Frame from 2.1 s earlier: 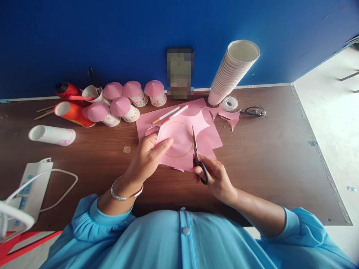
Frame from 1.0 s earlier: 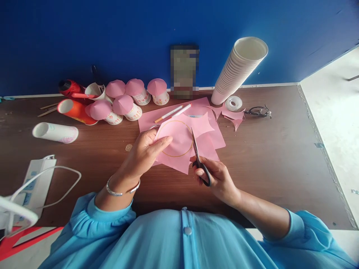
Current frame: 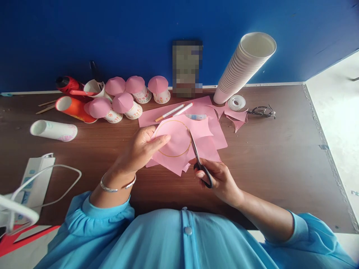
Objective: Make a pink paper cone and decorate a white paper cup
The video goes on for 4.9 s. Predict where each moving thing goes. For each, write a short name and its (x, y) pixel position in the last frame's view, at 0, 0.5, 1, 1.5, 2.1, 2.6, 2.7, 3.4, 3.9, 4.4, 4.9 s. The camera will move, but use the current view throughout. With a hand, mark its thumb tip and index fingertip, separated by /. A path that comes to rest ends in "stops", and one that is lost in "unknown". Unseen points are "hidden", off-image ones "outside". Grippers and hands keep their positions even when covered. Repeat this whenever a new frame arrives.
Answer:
pink paper with traced circle: (174, 138) (172, 139) (171, 140) (173, 145) (176, 150) (176, 150) (176, 150) (175, 150) (174, 150) (172, 150) (171, 150)
left hand: (175, 136)/(177, 135) (171, 134)/(173, 136) (171, 136)/(168, 143) (176, 141)/(176, 141) (179, 147)/(186, 139) (179, 148)/(185, 143) (180, 148)/(184, 143) (179, 147)/(175, 146) (177, 146)/(177, 144) (176, 145)/(174, 144) (176, 144)/(178, 145)

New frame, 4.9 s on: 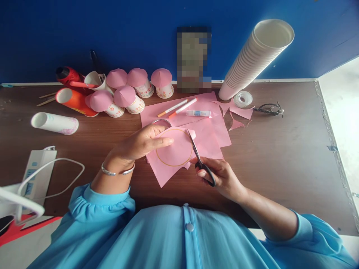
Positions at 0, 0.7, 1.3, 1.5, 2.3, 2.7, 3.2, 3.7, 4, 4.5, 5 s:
pink paper with traced circle: (174, 146) (172, 144) (170, 143) (169, 143) (168, 141) (170, 145) (173, 149) (173, 153) (173, 154) (174, 153) (175, 150)
left hand: (179, 140)/(182, 142) (179, 138)/(181, 134) (176, 137)/(177, 131) (175, 136)/(174, 127) (174, 134)/(172, 119) (177, 138)/(176, 122) (179, 145)/(181, 127) (177, 148)/(182, 132) (178, 149)/(182, 133) (177, 149)/(180, 127) (178, 146)/(179, 124)

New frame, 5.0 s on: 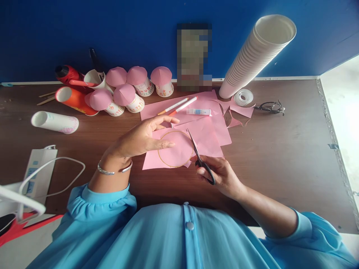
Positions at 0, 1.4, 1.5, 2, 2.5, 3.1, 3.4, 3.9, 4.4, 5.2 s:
black-handled scissors: (198, 157) (200, 156) (201, 156) (198, 170) (198, 181) (198, 178) (197, 177) (201, 178) (203, 180) (202, 177)
pink paper with traced circle: (175, 149) (174, 140) (175, 140) (171, 146) (168, 149) (169, 147) (167, 146) (174, 154) (175, 158) (174, 158)
left hand: (178, 144)/(179, 123) (173, 126)/(170, 111) (169, 125)/(168, 111) (174, 158)/(179, 144) (175, 161)/(177, 145) (176, 151)/(173, 132) (175, 149)/(174, 135) (183, 156)/(180, 134) (185, 162)/(182, 141) (187, 162)/(179, 134)
right hand: (194, 169)/(188, 163) (196, 168)/(195, 170) (196, 169)/(193, 169) (193, 188)/(185, 176) (190, 201)/(183, 184) (191, 198)/(183, 180) (190, 196)/(183, 180) (194, 199)/(187, 182) (198, 202)/(190, 188) (197, 196)/(190, 186)

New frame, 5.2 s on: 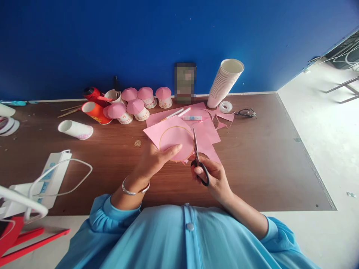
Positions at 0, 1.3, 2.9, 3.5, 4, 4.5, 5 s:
pink paper with traced circle: (176, 143) (174, 141) hidden (173, 144) (177, 152) stops
right hand: (194, 168)/(189, 167) (192, 169)/(188, 171) (191, 172)/(187, 169) (193, 172)/(189, 169) (193, 171)/(192, 173) (193, 170)/(193, 175) (194, 169)/(189, 169)

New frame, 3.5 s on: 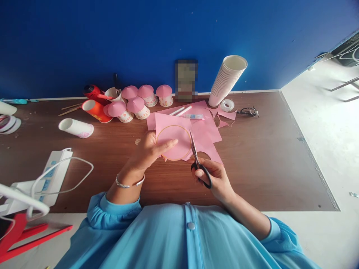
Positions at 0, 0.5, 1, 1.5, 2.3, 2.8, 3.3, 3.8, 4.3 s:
pink paper with traced circle: (173, 143) (177, 151) (178, 151) (177, 148) (174, 145) (172, 142) (170, 142) (174, 150) (171, 141)
left hand: (179, 142)/(176, 142) (183, 157)/(174, 157) (184, 156)/(175, 158) (181, 150)/(174, 156) (178, 143)/(173, 152) (177, 140)/(172, 145) (176, 136)/(173, 139) (183, 145)/(178, 146) (179, 137)/(178, 133)

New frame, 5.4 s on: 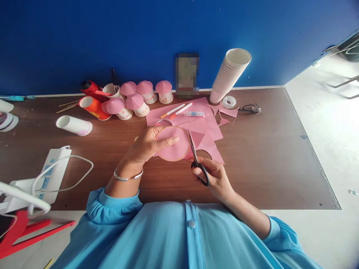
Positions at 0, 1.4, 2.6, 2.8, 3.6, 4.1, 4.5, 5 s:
black-handled scissors: (195, 158) (195, 159) (174, 151) (175, 149) (163, 174) (236, 121) (238, 111) (209, 133)
pink paper with traced circle: (173, 143) (172, 145) (129, 126) (129, 125) (133, 126) (135, 126) (158, 128) (175, 136)
pink paper ring offcut: hidden hidden (171, 165) (171, 165) (171, 153) (241, 117) (233, 103) (234, 108)
left hand: (181, 139)/(178, 139) (180, 140)/(177, 143) (129, 119)/(125, 120) (130, 120)/(127, 120) (133, 121)/(130, 120) (138, 122)/(135, 122) (158, 123)/(155, 123) (177, 131)/(173, 127)
right hand: (192, 169)/(190, 172) (191, 170)/(193, 176) (182, 154)/(177, 149) (181, 152)/(176, 147) (170, 166)/(162, 165) (235, 118)/(228, 109) (243, 114)/(240, 108) (199, 138)/(203, 129)

